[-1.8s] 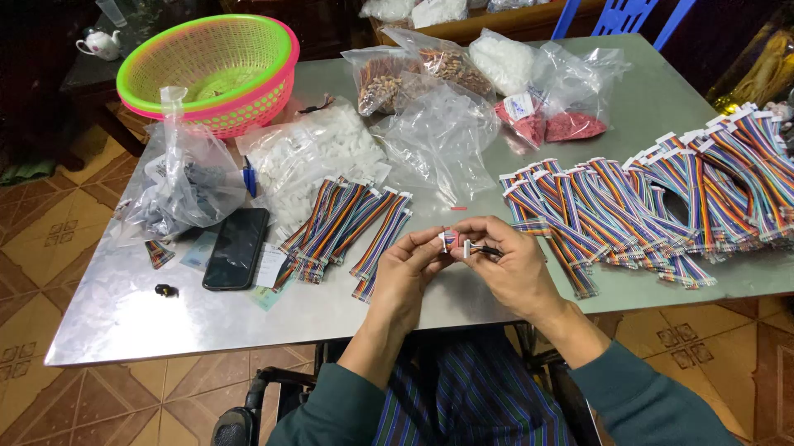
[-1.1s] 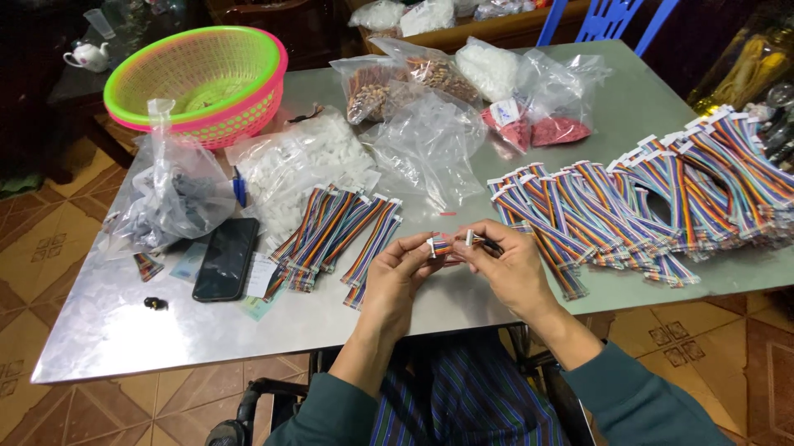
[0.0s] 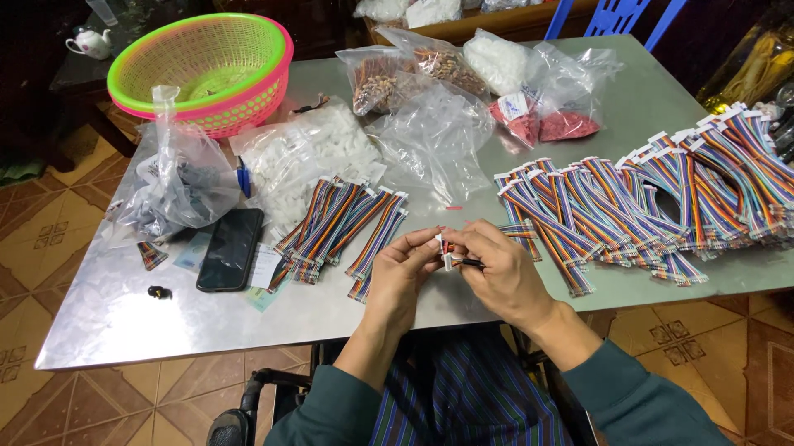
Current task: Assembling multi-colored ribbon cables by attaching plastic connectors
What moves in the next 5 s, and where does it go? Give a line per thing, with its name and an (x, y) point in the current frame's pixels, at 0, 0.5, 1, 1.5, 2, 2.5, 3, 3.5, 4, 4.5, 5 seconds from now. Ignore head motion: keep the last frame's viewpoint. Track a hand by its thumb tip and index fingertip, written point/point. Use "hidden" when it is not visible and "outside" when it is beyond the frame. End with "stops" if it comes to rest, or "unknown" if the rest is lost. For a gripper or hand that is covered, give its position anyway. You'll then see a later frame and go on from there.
white connector tool with black handle: (460, 261) (463, 257) (451, 261) (456, 251) (456, 250) (484, 237) (486, 225) (488, 214) (501, 245) (468, 263) (475, 248)
rainbow ribbon cable: (488, 234) (490, 238) (487, 245) (490, 239) (492, 235) (489, 240) (551, 233) stops
rainbow ribbon cable: (378, 234) (378, 234) (378, 234) (378, 234) (378, 234) (378, 234) (380, 229) (372, 193) (467, 226) (507, 230) (501, 232)
left hand: (440, 241)/(440, 228) (442, 241)/(443, 228) (438, 242)/(441, 233) (447, 246)/(446, 234) (443, 246)/(441, 234) (435, 242)/(435, 230) (408, 201)/(400, 190) (386, 179)/(406, 154) (413, 228)/(410, 214) (441, 246)/(441, 233) (444, 244)/(444, 230)
right hand: (455, 252)/(443, 237) (454, 253)/(445, 239) (449, 260)/(433, 235) (456, 251)/(466, 265) (459, 249)/(469, 265) (481, 248)/(479, 237) (479, 233)/(477, 220) (494, 221)/(483, 207) (487, 243)/(471, 227) (460, 257)/(447, 239) (466, 250)/(461, 252)

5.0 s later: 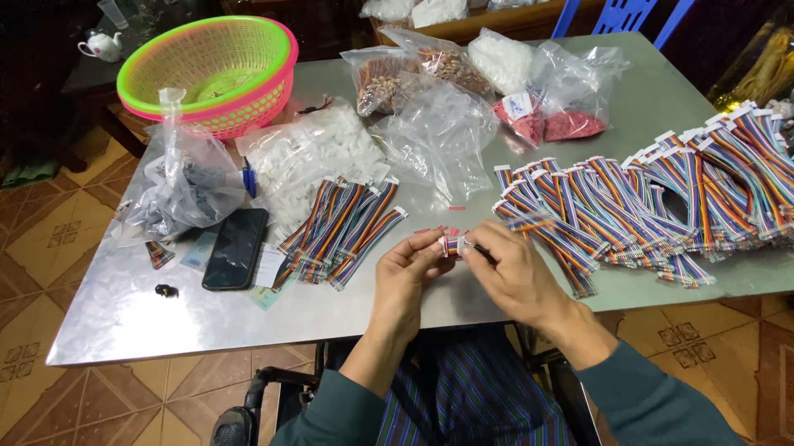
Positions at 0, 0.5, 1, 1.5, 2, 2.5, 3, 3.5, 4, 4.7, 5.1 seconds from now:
white connector tool with black handle: (473, 248) (458, 252) (453, 250) (488, 210) (464, 212) (489, 198) (492, 259) (464, 271) (463, 264) (459, 256) (453, 255)
rainbow ribbon cable: (499, 232) (498, 240) (492, 241) (549, 217) stops
rainbow ribbon cable: (365, 247) (365, 247) (365, 247) (366, 235) (372, 236) (393, 216) (455, 229) (501, 236) (491, 233) (492, 240) (487, 236)
left hand: (443, 243)/(443, 230) (453, 251)/(452, 239) (438, 247)/(439, 235) (398, 221)/(395, 206) (401, 220)/(395, 204) (357, 187)/(369, 168) (403, 239)/(404, 224) (442, 249)/(441, 237) (440, 248)/(440, 239) (449, 253)/(449, 243) (444, 253)/(442, 242)
right hand: (464, 249)/(460, 251) (459, 250)/(466, 265) (444, 251)/(449, 254) (483, 218)/(482, 210) (467, 214)/(466, 211) (488, 203)/(476, 182) (482, 253)/(470, 222) (453, 260)/(447, 245) (445, 271)/(440, 239) (465, 255)/(466, 269) (454, 259)/(453, 262)

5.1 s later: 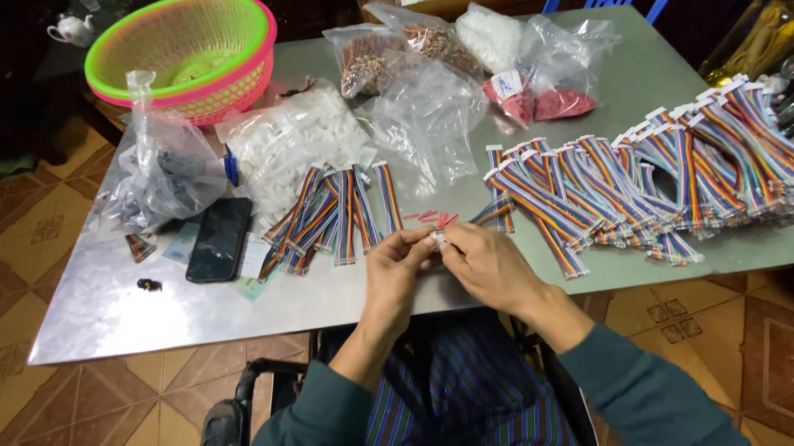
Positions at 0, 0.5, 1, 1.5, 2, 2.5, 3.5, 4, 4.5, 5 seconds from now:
white connector tool with black handle: (444, 240) (498, 198) (465, 231) (470, 223) (486, 227) (445, 253) (441, 244) (440, 241) (469, 215) (477, 218)
rainbow ribbon cable: (478, 221) (517, 204) (524, 200) (524, 200) (524, 200) (524, 200) (524, 200) (524, 200) hidden hidden
rainbow ribbon cable: (388, 199) (388, 199) (382, 222) (375, 211) (419, 184) (481, 213) (477, 222) (477, 221) (481, 213) (524, 194)
left hand: (434, 239)/(433, 228) (387, 250)/(389, 235) (399, 200)/(386, 183) (397, 164)/(388, 150) (398, 227)/(400, 211) (419, 237)/(420, 222) (436, 242)/(437, 232) (434, 238)/(434, 228) (418, 221)/(417, 211) (351, 182)/(338, 168)
right hand: (445, 245)/(444, 248) (497, 210)/(499, 180) (467, 237)/(466, 230) (472, 228)/(460, 219) (480, 235)/(463, 214) (436, 246)/(424, 227) (441, 243)/(456, 257) (441, 241)/(452, 255) (473, 225)/(468, 218) (470, 231)/(466, 220)

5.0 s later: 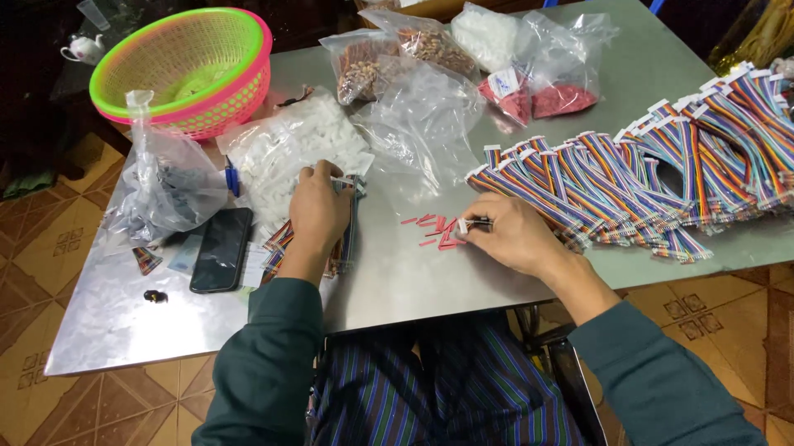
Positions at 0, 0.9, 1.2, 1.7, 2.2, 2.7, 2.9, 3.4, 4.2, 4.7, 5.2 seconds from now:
white connector tool with black handle: (474, 224) (483, 220) (465, 247) (445, 258) (434, 259) (438, 246) (439, 243) (435, 243) (448, 240) (449, 245) (456, 243)
rainbow ribbon cable: (345, 229) (396, 191) (466, 233) (482, 223) (463, 235) (476, 233) (477, 229) (473, 230) (461, 238) (454, 248) (463, 246)
left hand: (348, 191)/(335, 177) (364, 222)/(370, 203) (407, 242)/(406, 230) (420, 240)/(420, 229) (421, 240)/(422, 232) (433, 246)/(433, 235) (434, 245)/(434, 234) (425, 243)/(424, 234) (406, 240)/(408, 229) (397, 232)/(408, 245) (407, 233)/(416, 248)
right hand: (467, 238)/(463, 226) (480, 224)/(461, 212) (436, 248)/(427, 238) (438, 249)/(422, 229) (420, 265)/(407, 234) (439, 249)/(452, 263) (440, 246)/(451, 260) (434, 249)/(446, 263) (440, 248)/(441, 234) (431, 255)/(446, 265) (444, 253)/(445, 267)

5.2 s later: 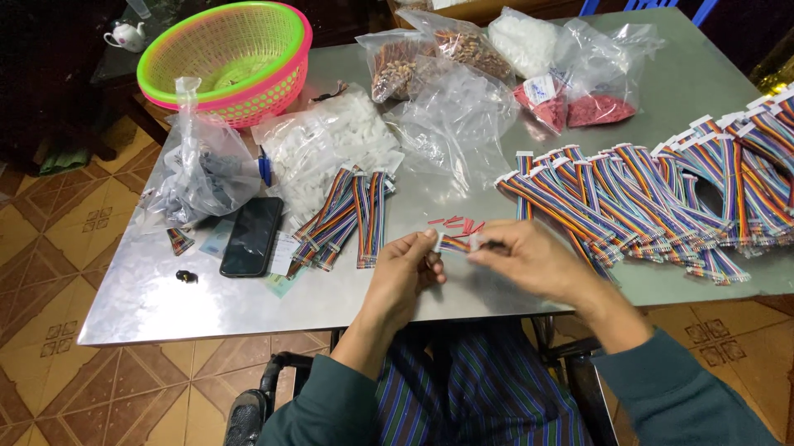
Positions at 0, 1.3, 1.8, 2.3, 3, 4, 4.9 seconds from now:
white connector tool with black handle: (485, 244) (496, 225) (480, 247) (484, 244) (478, 252) (470, 242) (462, 243)
rainbow ribbon cable: (490, 248) (538, 224) stops
rainbow ribbon cable: (376, 218) (391, 212) (448, 207) (468, 206) (509, 221) (497, 231) (498, 227)
left hand: (434, 231)/(441, 247) (361, 160)/(383, 144) (393, 218)/(390, 202) (424, 229)/(420, 218) (446, 235)/(446, 225) (456, 244)/(456, 229) (453, 243)/(454, 233)
right hand: (471, 253)/(472, 267) (498, 231)/(489, 221) (480, 254)/(477, 243) (478, 245)/(463, 236) (474, 249)/(457, 225) (470, 246)/(488, 263) (461, 249)/(473, 265)

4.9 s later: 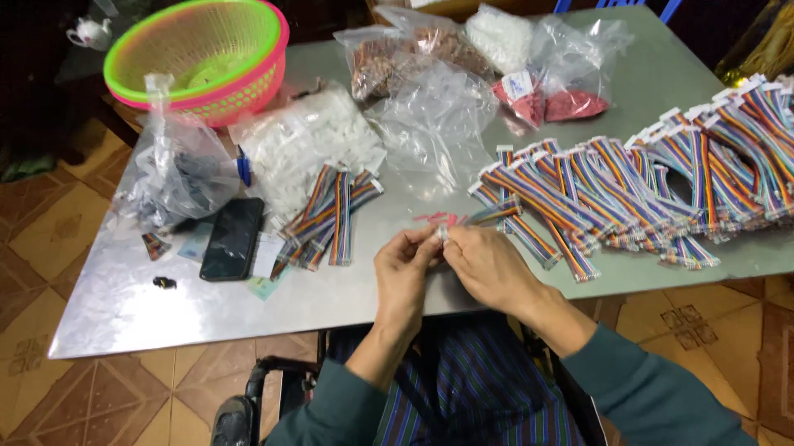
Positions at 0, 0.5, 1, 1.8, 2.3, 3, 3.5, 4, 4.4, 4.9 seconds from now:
white connector tool with black handle: (447, 237) (447, 236) (527, 189) (473, 220) (477, 216) (469, 229) (456, 236) (445, 248) (453, 232) (446, 229)
rainbow ribbon cable: (481, 219) (480, 216) (544, 203) stops
rainbow ribbon cable: (341, 218) (341, 218) (337, 215) (333, 210) (388, 198) (485, 219) (484, 221) (474, 223) (485, 216) (485, 216)
left hand: (438, 237)/(438, 227) (439, 236)/(438, 225) (353, 186)/(341, 171) (348, 180)/(336, 158) (359, 161)/(364, 145) (425, 227)/(426, 214) (425, 228)/(425, 215) (432, 227)/(434, 218) stops
right hand: (446, 243)/(458, 258) (446, 241)/(460, 257) (521, 201)/(527, 185) (476, 227)/(470, 218) (480, 222)/(464, 212) (442, 230)/(439, 220) (453, 229)/(438, 208) (443, 244)/(418, 220) (449, 232)/(461, 244) (448, 230)/(458, 243)

